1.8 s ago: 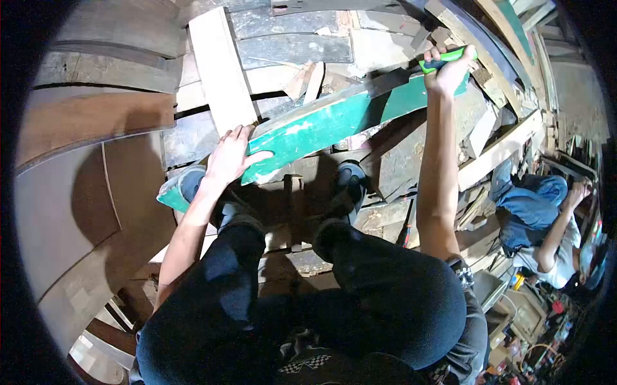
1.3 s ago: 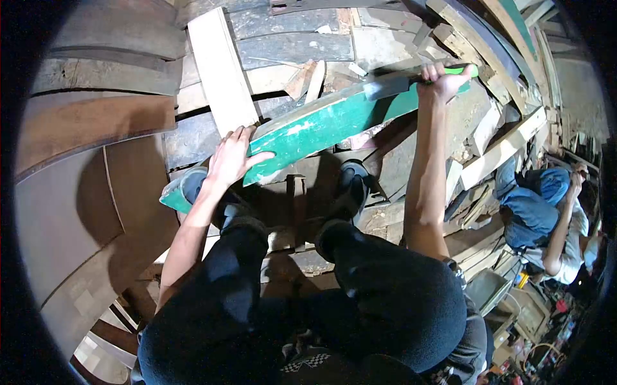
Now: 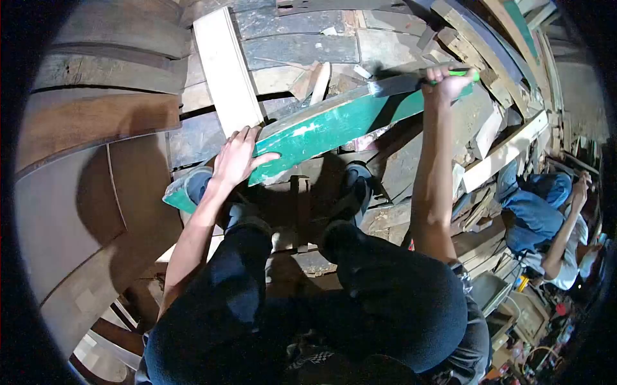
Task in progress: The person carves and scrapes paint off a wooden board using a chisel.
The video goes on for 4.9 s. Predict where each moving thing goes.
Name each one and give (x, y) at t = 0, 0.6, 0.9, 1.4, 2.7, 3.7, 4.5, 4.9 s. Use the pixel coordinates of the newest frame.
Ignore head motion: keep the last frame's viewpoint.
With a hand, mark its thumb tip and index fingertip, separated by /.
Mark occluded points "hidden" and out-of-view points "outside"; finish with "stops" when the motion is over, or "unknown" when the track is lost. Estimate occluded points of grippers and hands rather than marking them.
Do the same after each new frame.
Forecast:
chisel with green and black handle: (424, 79) (423, 79) (421, 77) (426, 74) (428, 73) (417, 78) (421, 97) (422, 100)
right hand: (477, 72)/(451, 67) (472, 69)/(443, 68) (476, 68)/(448, 64) (478, 64)/(452, 61) (476, 55)/(448, 54) (470, 70)/(438, 68) (453, 74)/(435, 81) (448, 73)/(432, 83)

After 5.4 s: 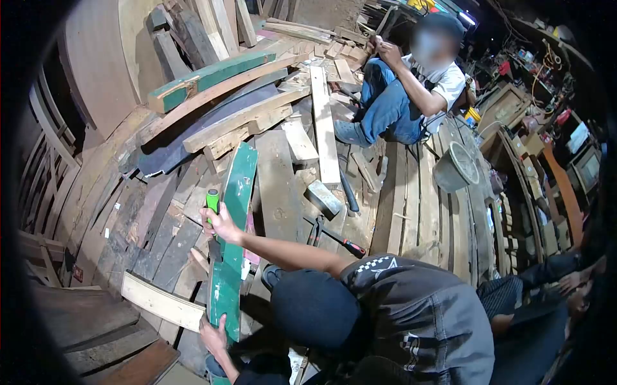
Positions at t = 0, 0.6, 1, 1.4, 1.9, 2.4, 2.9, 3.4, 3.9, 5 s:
chisel with green and black handle: (214, 225) (215, 225) (214, 225) (214, 225) (214, 227) (214, 229) (211, 229) (213, 224) (215, 222) (218, 238)
right hand: (200, 211)/(206, 217) (201, 211)/(206, 218) (200, 211)/(205, 217) (197, 211)/(205, 212) (200, 217)/(203, 217) (208, 227)/(205, 222) (201, 217)/(202, 216) (199, 208)/(202, 209) (200, 200)/(205, 211) (204, 234)/(207, 230)

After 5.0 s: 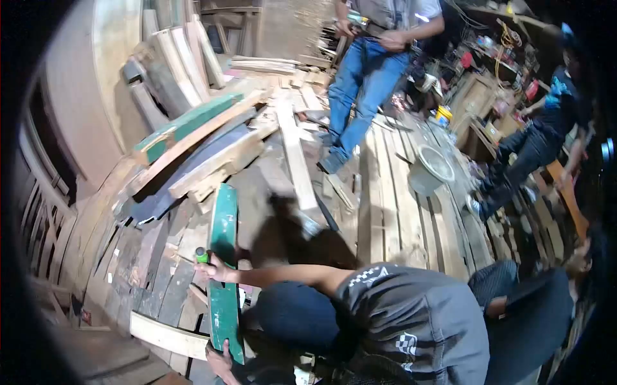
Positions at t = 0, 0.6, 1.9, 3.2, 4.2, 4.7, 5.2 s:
chisel with green and black handle: (209, 269) (207, 269) (208, 269) (216, 258) (213, 241) (215, 234) (212, 230)
right hand: (196, 267)/(199, 264) (196, 266)/(198, 266) (199, 269)/(200, 273) (208, 252)/(210, 261) (211, 211)/(212, 227) (212, 206)/(212, 219) (206, 201)/(209, 215)

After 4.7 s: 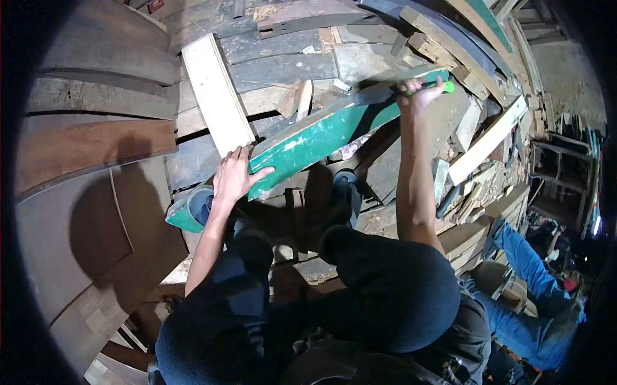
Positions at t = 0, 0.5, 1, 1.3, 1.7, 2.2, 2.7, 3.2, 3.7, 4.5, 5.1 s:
chisel with green and black handle: (405, 91) (408, 85) (402, 90) (404, 88) (408, 87) (402, 89) (400, 93) (403, 104) (291, 162) (306, 141) (303, 149)
right hand: (441, 77)/(424, 82) (444, 68)/(427, 76) (438, 69)/(421, 78) (442, 70)/(424, 79) (446, 71)/(429, 78) (438, 70)/(422, 80) (437, 78)/(422, 85) (447, 95)/(423, 98) (275, 205)/(274, 169) (279, 182)/(290, 146) (282, 186)/(293, 151)

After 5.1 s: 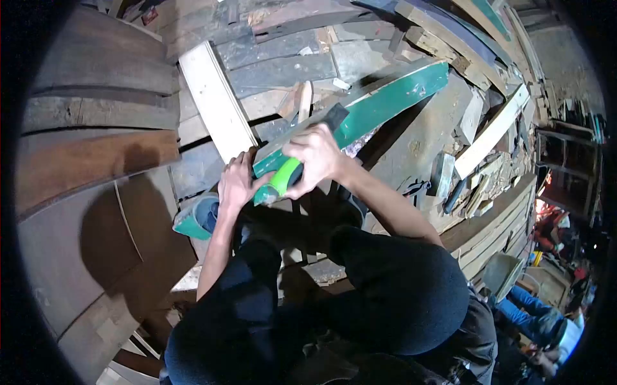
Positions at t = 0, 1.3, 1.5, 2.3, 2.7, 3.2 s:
chisel with green and black handle: (305, 151) (309, 149) (306, 145) (319, 140) (335, 119) (340, 122)
right hand: (286, 189)/(294, 155) (287, 186)/(300, 154) (288, 181)/(301, 151) (301, 176)/(308, 148) (307, 153)/(319, 124) (311, 152)/(325, 124)

